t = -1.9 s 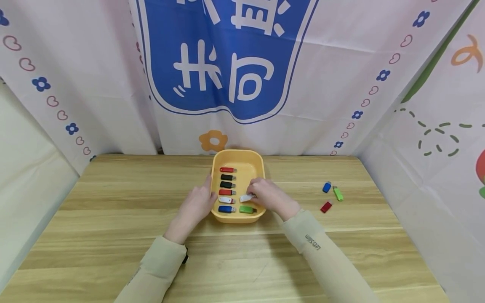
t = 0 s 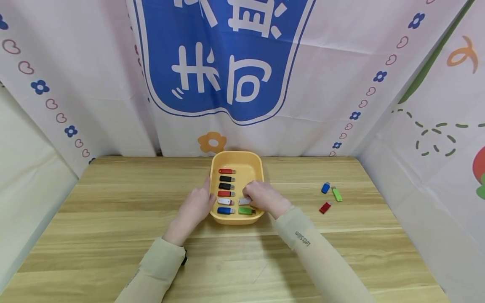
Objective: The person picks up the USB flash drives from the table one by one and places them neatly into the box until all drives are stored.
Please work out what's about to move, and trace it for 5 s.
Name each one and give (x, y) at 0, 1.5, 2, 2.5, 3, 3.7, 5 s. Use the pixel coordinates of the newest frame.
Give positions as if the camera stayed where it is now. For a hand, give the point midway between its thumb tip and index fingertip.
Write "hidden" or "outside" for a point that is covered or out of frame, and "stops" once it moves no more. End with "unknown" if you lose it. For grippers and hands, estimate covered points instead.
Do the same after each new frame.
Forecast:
dark red USB flash drive: (325, 208) (325, 208) (325, 208) (325, 208) (326, 207) (318, 206) (296, 196)
right hand: (243, 200) (278, 193) (306, 198) (319, 203) (318, 206) (313, 206) (292, 197)

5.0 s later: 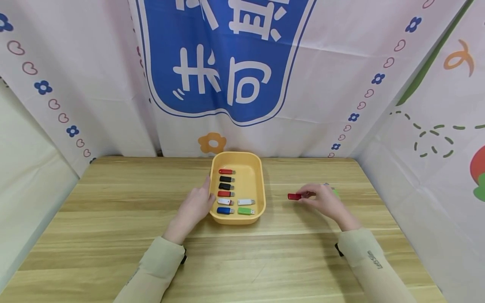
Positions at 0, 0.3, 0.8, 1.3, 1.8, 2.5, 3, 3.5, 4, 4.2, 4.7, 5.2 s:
dark red USB flash drive: (295, 196) (289, 193) (280, 189) (271, 190) (261, 189) (251, 188) (246, 187) (245, 188) (245, 188) stops
right hand: (291, 197) (285, 194) (275, 190) (266, 191) (257, 190) (247, 189) (241, 188) (240, 189) (239, 189) stops

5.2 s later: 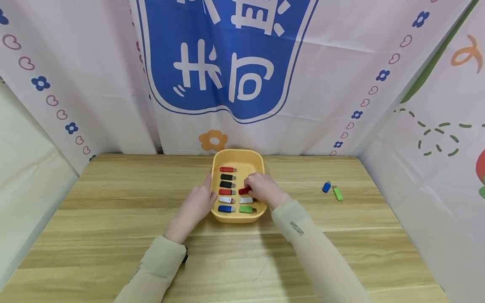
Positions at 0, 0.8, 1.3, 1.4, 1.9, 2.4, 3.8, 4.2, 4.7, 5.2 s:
right hand: (241, 191) (240, 191) (236, 187) (236, 185) (244, 176) (269, 171) (319, 183) (320, 184) (318, 187) (316, 186)

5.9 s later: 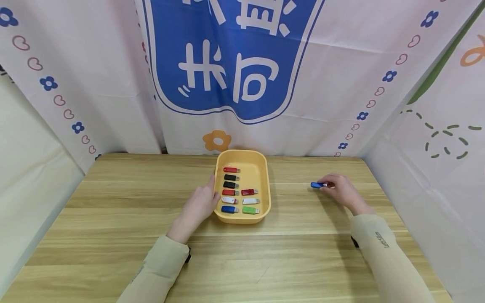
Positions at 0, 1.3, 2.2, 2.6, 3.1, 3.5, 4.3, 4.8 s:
blue USB flash drive: (318, 185) (298, 177) (278, 174) (272, 173) (266, 172) (259, 173) (253, 176) (250, 177)
right hand: (313, 185) (292, 178) (271, 175) (265, 173) (259, 172) (253, 173) (245, 177) (243, 179)

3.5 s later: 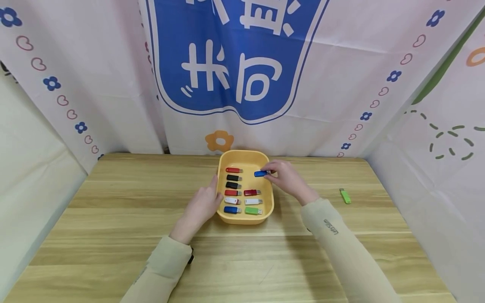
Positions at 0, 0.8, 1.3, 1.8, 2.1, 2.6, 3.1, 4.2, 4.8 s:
blue USB flash drive: (261, 173) (255, 176) (253, 177) (251, 180) (251, 181) stops
right hand: (256, 174) (248, 177) (246, 179) (244, 181) (244, 181) (244, 182) (243, 183) (243, 184) (243, 176)

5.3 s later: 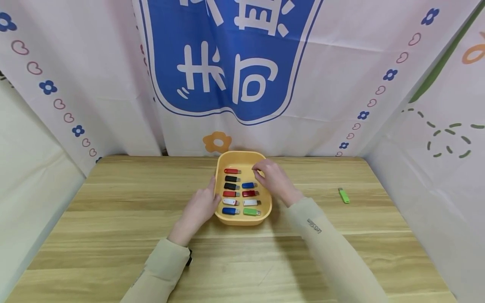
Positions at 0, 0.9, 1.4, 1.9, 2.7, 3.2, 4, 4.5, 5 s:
green USB flash drive: (344, 195) (344, 195) (344, 195) (344, 195) (343, 196) (337, 197) (322, 191) (314, 188) (309, 185)
right hand: (247, 171) (287, 175) (311, 179) (330, 185) (335, 191) (332, 195) (319, 190) (312, 187) (306, 185)

